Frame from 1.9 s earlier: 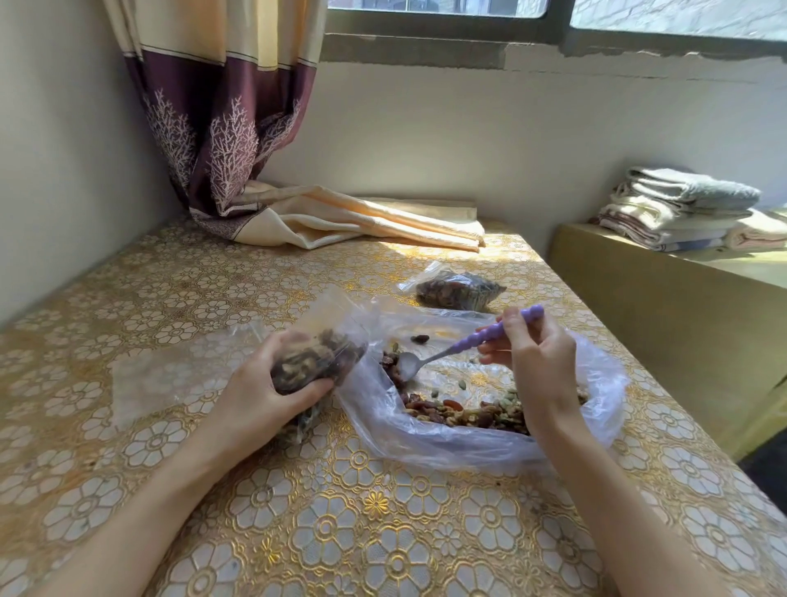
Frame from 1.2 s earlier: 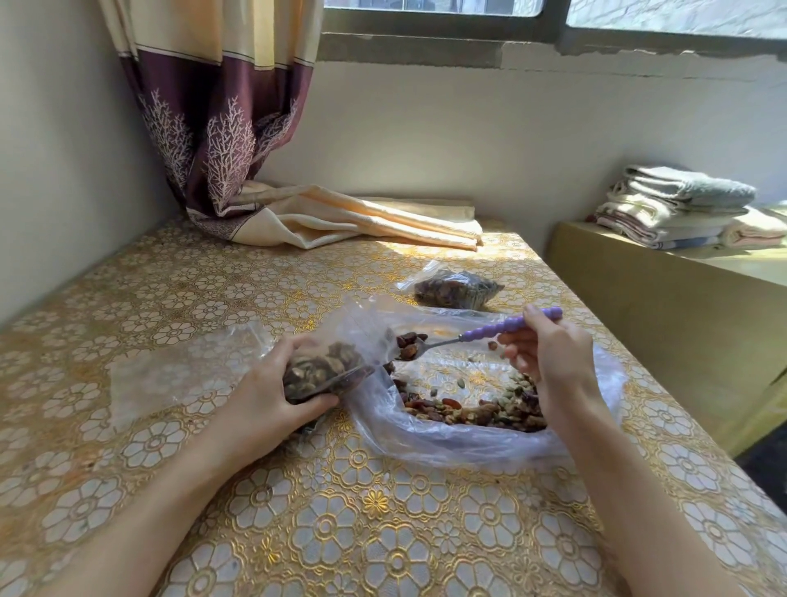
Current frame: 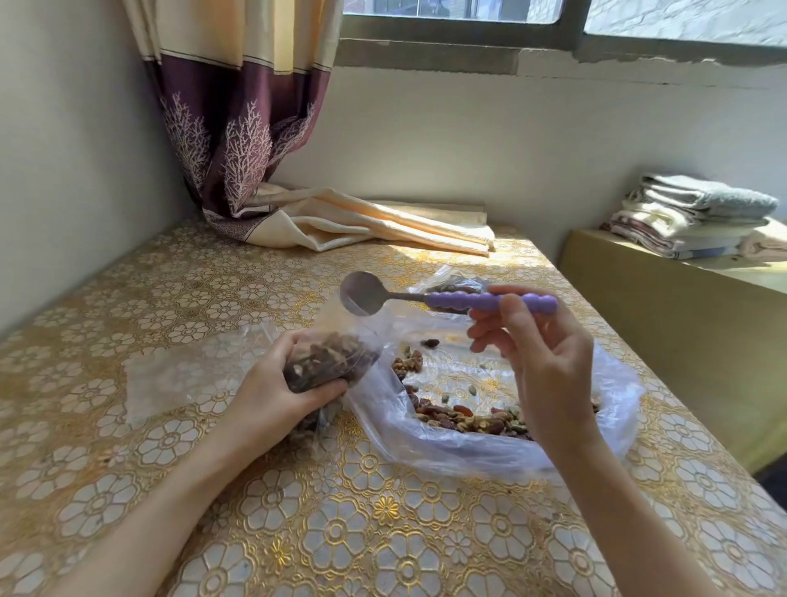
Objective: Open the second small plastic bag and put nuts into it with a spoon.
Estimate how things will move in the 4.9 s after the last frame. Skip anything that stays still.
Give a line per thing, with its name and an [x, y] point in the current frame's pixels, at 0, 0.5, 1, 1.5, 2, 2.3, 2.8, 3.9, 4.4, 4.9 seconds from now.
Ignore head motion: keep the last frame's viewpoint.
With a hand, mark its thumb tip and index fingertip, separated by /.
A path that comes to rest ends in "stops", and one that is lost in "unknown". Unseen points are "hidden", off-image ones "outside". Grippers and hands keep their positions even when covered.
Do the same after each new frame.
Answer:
spoon with purple beaded handle: [445, 299] [492, 330] [470, 355] [491, 342] [474, 309] [421, 311] [495, 291] [479, 363] [499, 351] [499, 296]
small clear zip bag of nuts: [327, 367] [299, 357] [305, 358] [315, 368] [332, 384] [329, 381] [302, 350] [320, 356] [338, 377] [349, 391]
left hand: [348, 390]/[335, 338] [327, 348]/[316, 322] [338, 362]/[324, 328] [342, 376]/[333, 352] [362, 400]/[353, 364] [361, 381]/[351, 337] [334, 341]/[319, 318] [341, 381]/[337, 332] [373, 387]/[359, 338] [374, 409]/[376, 356]
right hand: [504, 299]/[488, 296] [529, 306]/[515, 324] [503, 325]/[488, 348] [540, 321]/[523, 336] [530, 282]/[509, 305] [479, 293]/[454, 298] [558, 276]/[539, 283] [515, 317]/[503, 346] [548, 314]/[533, 336] [562, 266]/[533, 288]

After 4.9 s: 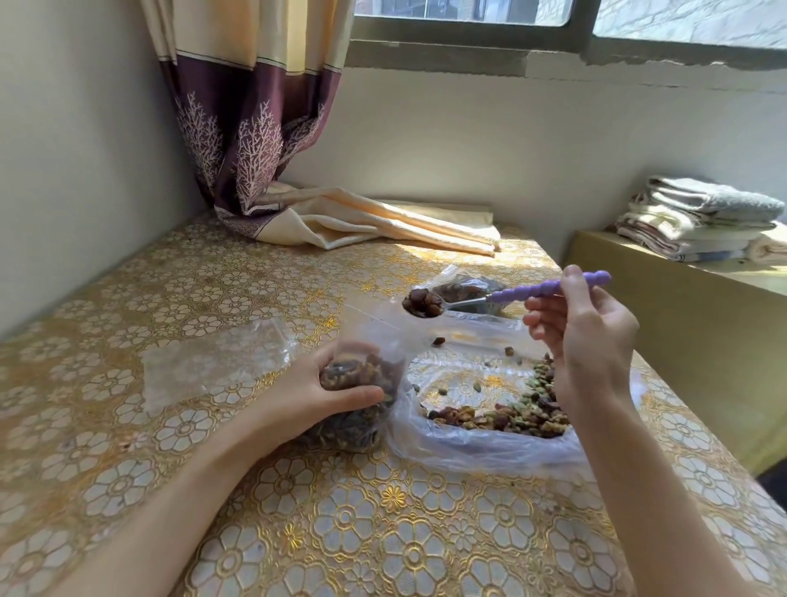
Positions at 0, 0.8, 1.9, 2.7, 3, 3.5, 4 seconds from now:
spoon with purple beaded handle: [505, 294] [501, 283] [498, 373] [505, 272] [439, 275] [485, 274] [554, 330]
small clear zip bag of nuts: [359, 384] [346, 372] stops
left hand: [384, 402]/[385, 351] [371, 376]/[365, 332] [366, 380]/[363, 334] [369, 401]/[361, 331] [372, 397]/[361, 334] stops
right hand: [568, 266]/[539, 287] [565, 272]/[542, 276] [533, 318]/[524, 346] [562, 240]/[537, 260] [497, 236]/[474, 256] [549, 247]/[524, 262] [590, 272]/[574, 296]

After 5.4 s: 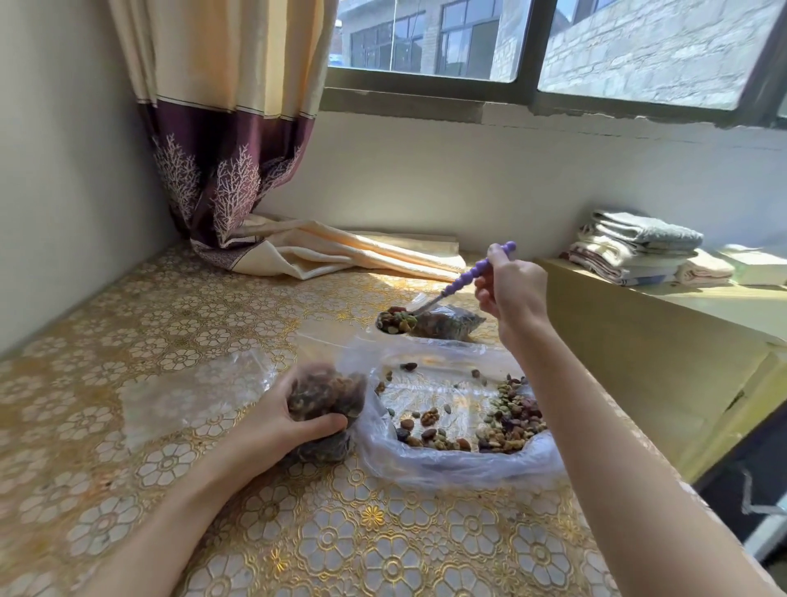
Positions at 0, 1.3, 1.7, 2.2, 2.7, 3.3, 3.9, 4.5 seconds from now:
spoon with purple beaded handle: [449, 291] [491, 361] [454, 392] [471, 375] [433, 296] [389, 294] [487, 345] [487, 393]
small clear zip bag of nuts: [326, 396] [309, 390] [311, 389] [313, 393] [316, 395] [314, 396] [305, 394] [305, 391]
left hand: [353, 424]/[340, 366] [329, 401]/[321, 364] [331, 401]/[323, 366] [336, 402]/[326, 368] [337, 398]/[328, 371] [334, 397]/[328, 370] [323, 381]/[319, 371] [324, 375]/[314, 361]
right hand: [491, 249]/[474, 268] [528, 320]/[513, 339] [484, 344]/[475, 369] [512, 338]/[496, 358] [485, 261]/[463, 281] [442, 257]/[422, 276] [529, 303]/[512, 323] [508, 335]/[501, 365]

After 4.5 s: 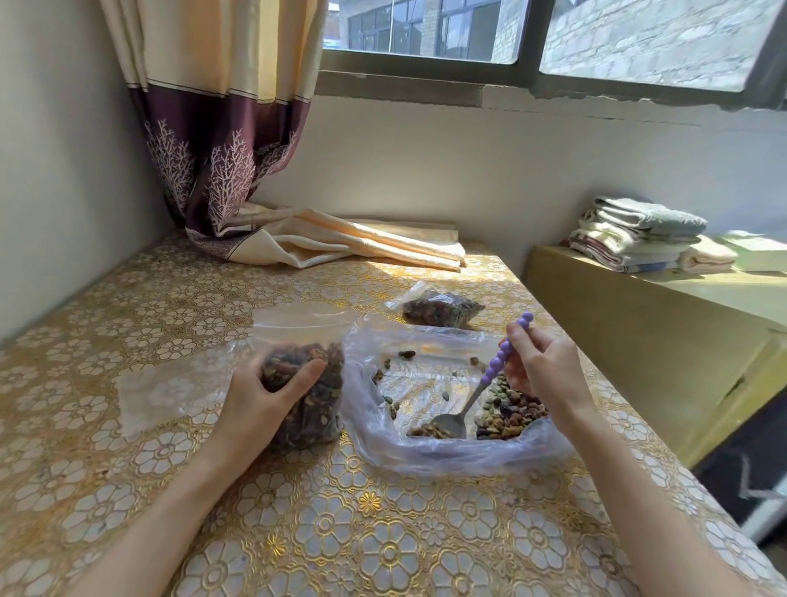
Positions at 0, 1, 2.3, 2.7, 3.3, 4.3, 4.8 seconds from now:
spoon with purple beaded handle: [486, 380] [451, 277] [512, 332] [517, 342] [509, 386] [437, 271] [373, 261]
left hand: [320, 363]/[310, 348] [336, 391]/[330, 350] [329, 387]/[319, 346] [329, 388]/[319, 349] [329, 387]/[319, 353] [333, 387]/[321, 347] [329, 379]/[314, 346]
right hand: [507, 321]/[500, 351] [500, 239]/[481, 258] [536, 278]/[523, 301] [529, 283]/[523, 308] [496, 329]/[502, 358] [479, 225]/[467, 245] [422, 216]/[403, 235]

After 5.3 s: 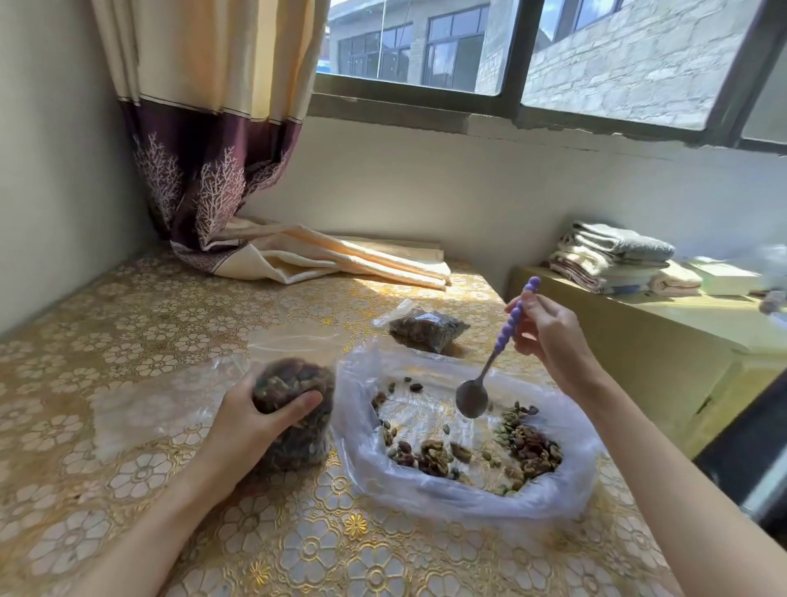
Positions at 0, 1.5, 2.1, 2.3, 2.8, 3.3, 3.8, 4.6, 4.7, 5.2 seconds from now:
spoon with purple beaded handle: [499, 346] [529, 393] [558, 415] [525, 417] [510, 400] [419, 297] [366, 299] [536, 379] [542, 392] [544, 402]
left hand: [318, 402]/[305, 366] [317, 403]/[303, 368] [316, 400]/[302, 370] [316, 401]/[303, 372] [320, 403]/[306, 371] [323, 404]/[307, 368] [316, 401]/[306, 374] [301, 377]/[306, 367] [300, 376]/[307, 363] [306, 384]/[307, 365]
right hand: [521, 292]/[506, 311] [502, 358]/[511, 363] [595, 369]/[581, 393] [557, 375]/[546, 398] [548, 361]/[533, 382] [469, 263]/[446, 283] [423, 268]/[404, 276] [565, 323]/[553, 348] [564, 330]/[553, 352] [561, 340]/[552, 367]

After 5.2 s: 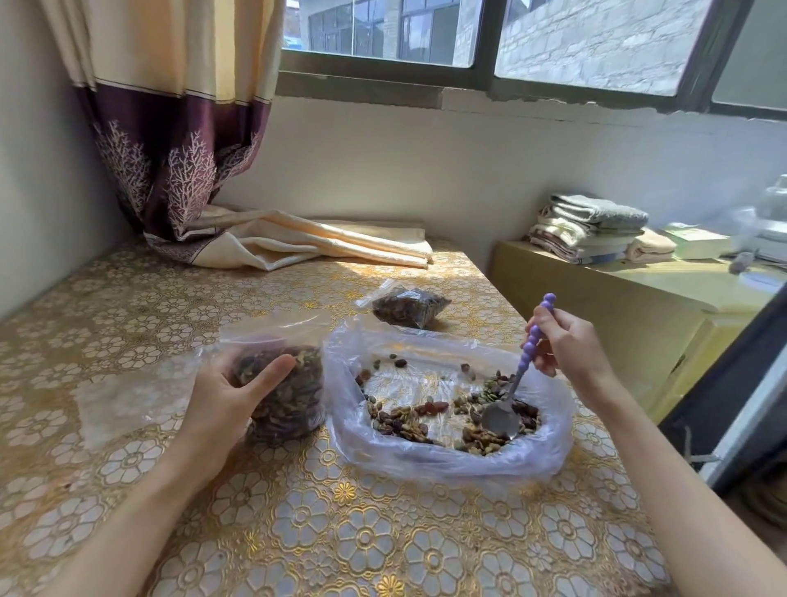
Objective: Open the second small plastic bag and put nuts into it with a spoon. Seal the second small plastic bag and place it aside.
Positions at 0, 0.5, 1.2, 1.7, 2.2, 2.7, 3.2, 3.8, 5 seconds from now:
spoon with purple beaded handle: [521, 367] [492, 390] [451, 303] [339, 264] [371, 259] [442, 356] [436, 369] [421, 370] [421, 370]
small clear zip bag of nuts: [279, 379] [279, 380] [278, 381] [276, 380] [278, 378] [266, 373] [273, 375] [260, 360] [269, 385]
left hand: [287, 362]/[288, 344] [288, 363]/[286, 344] [292, 366]/[289, 343] [301, 372]/[290, 342] [308, 377]/[287, 337] [288, 369]/[274, 343] [301, 390]/[289, 348] [269, 359]/[263, 326] [283, 366]/[289, 351]
right hand: [536, 307]/[528, 333] [495, 333]/[494, 360] [482, 258]/[473, 279] [385, 213]/[368, 238] [428, 222]/[406, 235] [457, 306]/[454, 325] [426, 304]/[435, 319] [291, 327]/[290, 326] [285, 354]/[283, 347]

